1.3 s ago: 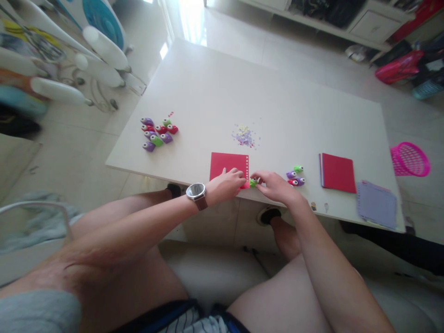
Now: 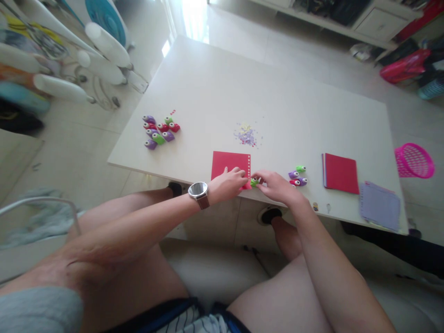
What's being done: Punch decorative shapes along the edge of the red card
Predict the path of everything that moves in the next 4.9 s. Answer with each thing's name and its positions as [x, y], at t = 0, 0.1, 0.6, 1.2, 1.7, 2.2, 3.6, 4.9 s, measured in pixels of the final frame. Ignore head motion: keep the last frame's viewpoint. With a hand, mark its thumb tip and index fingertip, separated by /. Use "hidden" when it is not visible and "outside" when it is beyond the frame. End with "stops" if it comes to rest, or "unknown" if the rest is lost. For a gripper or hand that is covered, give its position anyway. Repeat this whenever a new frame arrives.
left hand: [242, 189]/[243, 187] [242, 189]/[244, 187] [240, 190]/[245, 186] [238, 188]/[246, 185] [238, 188]/[246, 185] [235, 188]/[253, 179] [240, 181]/[238, 179] [243, 179]/[238, 179]
right hand: [259, 185]/[250, 182] [258, 185]/[250, 183] [257, 185]/[250, 185] [253, 184]/[249, 183] [251, 184]/[249, 184] stops

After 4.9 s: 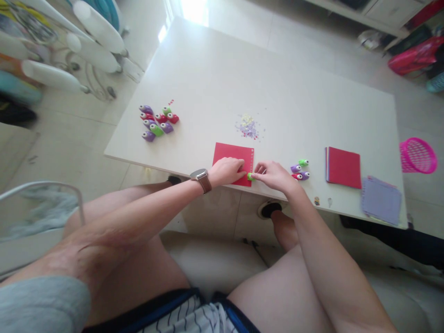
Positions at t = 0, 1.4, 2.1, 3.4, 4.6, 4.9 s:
green craft punch: [250, 176] [250, 177] [264, 174] [267, 179] [230, 146] [200, 138]
left hand: [244, 173]/[239, 173] [252, 174]/[240, 170] [237, 179]/[239, 172] [237, 180]/[238, 173] [228, 152]/[233, 148] [198, 141]/[203, 136]
right hand: [250, 176]/[254, 177] [249, 177]/[256, 177] [265, 177]/[262, 175] [262, 174]/[260, 166] [249, 162]/[255, 160] [250, 165]/[251, 164]

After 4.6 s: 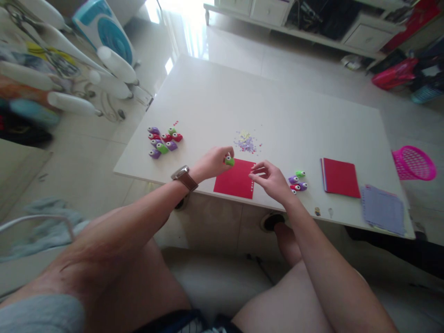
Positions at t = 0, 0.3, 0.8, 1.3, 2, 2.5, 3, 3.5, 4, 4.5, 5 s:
green craft punch: [230, 161] [202, 154] [193, 149] [183, 143] stops
purple craft punch: [293, 179] [293, 179] [293, 179] [293, 179] [275, 178] [266, 183] [261, 184] [257, 186] [258, 185] [256, 185] [255, 189]
left hand: [228, 166]/[232, 162] [200, 156]/[204, 152] [207, 158]/[208, 153] [216, 160]/[216, 155] [235, 198]/[244, 189] [239, 194]/[242, 192] [243, 191]/[241, 192] [241, 192]/[241, 191] stops
right hand: [248, 175]/[253, 172] [249, 178]/[251, 177] [249, 180]/[250, 179] [260, 178]/[259, 178] [276, 180]/[271, 178] [270, 185]/[261, 182] [264, 186]/[259, 186] [260, 187]/[256, 187] [258, 186]/[255, 186] [257, 186]/[254, 187] [259, 190]/[252, 190]

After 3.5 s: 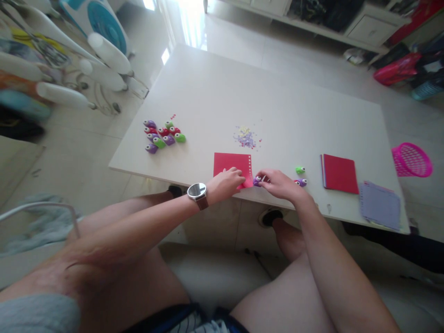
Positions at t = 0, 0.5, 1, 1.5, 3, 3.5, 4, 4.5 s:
left hand: [241, 188]/[241, 187] [240, 188]/[240, 186] [240, 189]/[241, 186] [239, 191]/[241, 186] [241, 185]/[238, 182] [241, 185]/[239, 182] [241, 185]/[239, 182] [250, 181]/[240, 182]
right hand: [259, 183]/[255, 183] [258, 182]/[255, 182] [257, 182]/[254, 183] [258, 186]/[251, 186] [255, 192]/[253, 188] [255, 189]/[250, 188] [255, 188]/[250, 188] [252, 185]/[256, 185]

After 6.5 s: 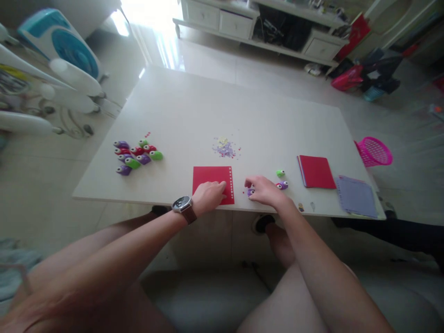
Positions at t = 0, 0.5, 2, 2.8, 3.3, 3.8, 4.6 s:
purple craft punch: [250, 191] [252, 189] [170, 167] [168, 168] [157, 164] stops
left hand: [224, 195]/[222, 193] [224, 195]/[223, 193] [169, 171]/[174, 166] [166, 167]/[171, 162] [155, 162]/[158, 156] [195, 171]/[198, 165] [195, 187]/[204, 168]
right hand: [253, 195]/[246, 192] [246, 190]/[238, 179] [212, 214]/[205, 216] [212, 229]/[209, 232] [213, 228]/[211, 231] [212, 229]/[210, 230] [245, 181]/[242, 182]

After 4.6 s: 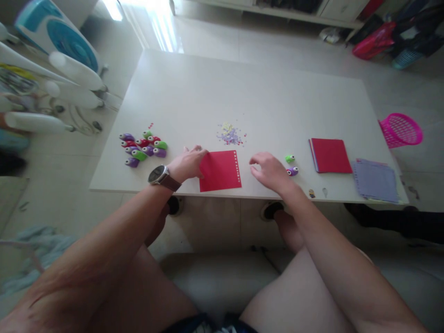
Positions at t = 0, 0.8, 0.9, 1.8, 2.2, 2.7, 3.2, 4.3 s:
green craft punch: [290, 159] [260, 170] [255, 175] [246, 186] [243, 186] [243, 186] [240, 186] [237, 188]
left hand: [202, 176]/[209, 157] [220, 185]/[219, 179] [224, 195]/[222, 187] [222, 192]/[224, 192] [222, 193]/[224, 192] [222, 193]/[224, 191] [225, 194]/[225, 192] [232, 191]/[226, 190]
right hand: [252, 168]/[249, 169] [265, 172]/[258, 171] [261, 176]/[253, 176] [252, 185]/[247, 185] [250, 186]/[244, 185] [248, 186]/[242, 185] [247, 187]/[240, 187] [243, 188]/[237, 191]

